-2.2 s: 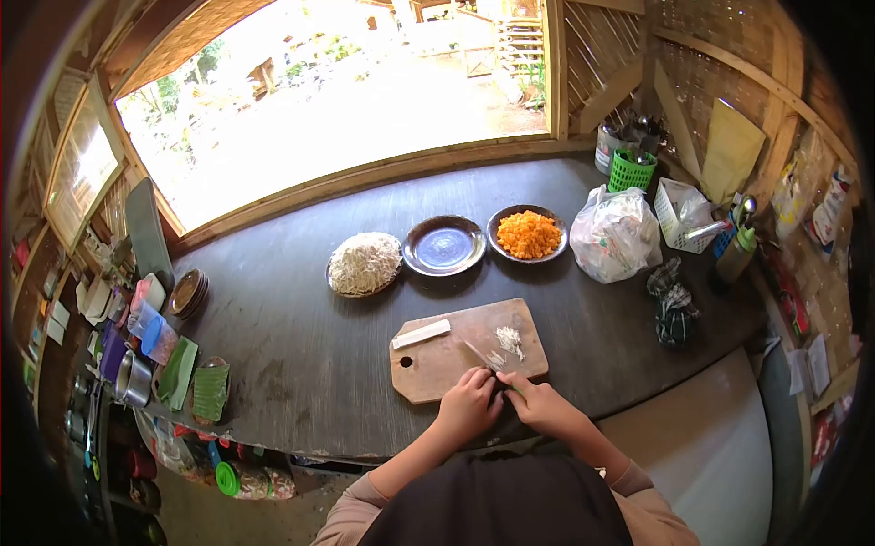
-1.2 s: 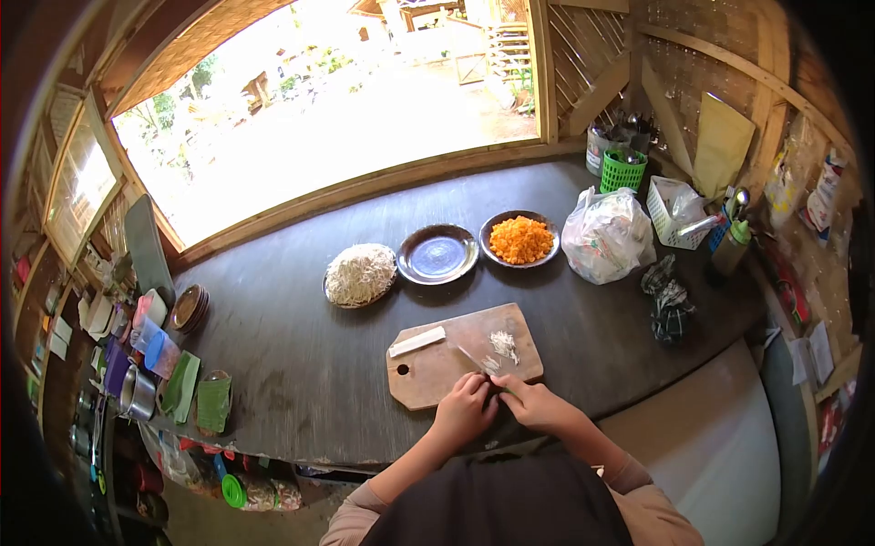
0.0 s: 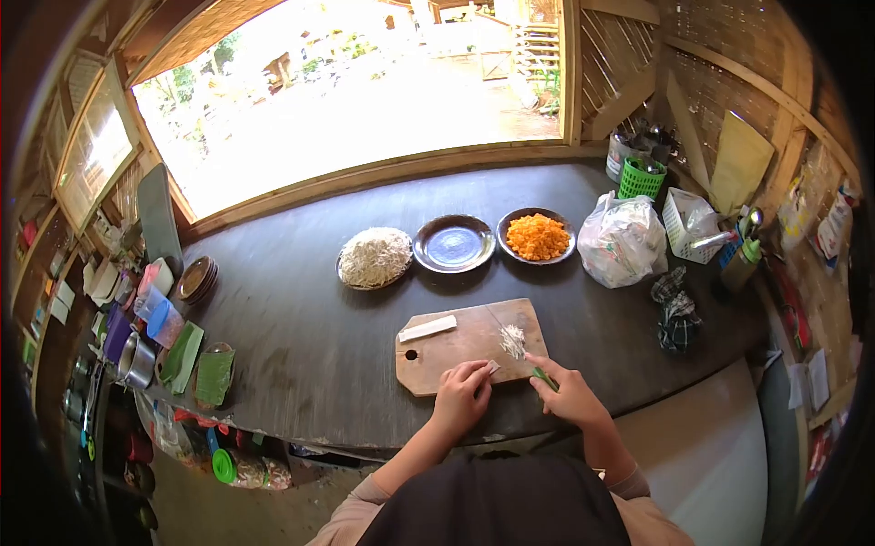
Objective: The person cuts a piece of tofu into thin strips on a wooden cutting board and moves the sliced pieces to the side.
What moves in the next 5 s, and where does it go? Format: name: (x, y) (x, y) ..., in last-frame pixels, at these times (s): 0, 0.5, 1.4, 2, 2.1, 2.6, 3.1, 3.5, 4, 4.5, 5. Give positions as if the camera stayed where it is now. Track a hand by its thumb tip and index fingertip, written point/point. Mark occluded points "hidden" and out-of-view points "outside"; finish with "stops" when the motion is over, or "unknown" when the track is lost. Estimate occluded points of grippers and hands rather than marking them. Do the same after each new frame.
green-handled kitchen knife: (522, 351) (510, 365) (508, 377) stops
right hand: (534, 378)/(529, 352) (531, 394)/(524, 370) (523, 397)/(514, 377) stops

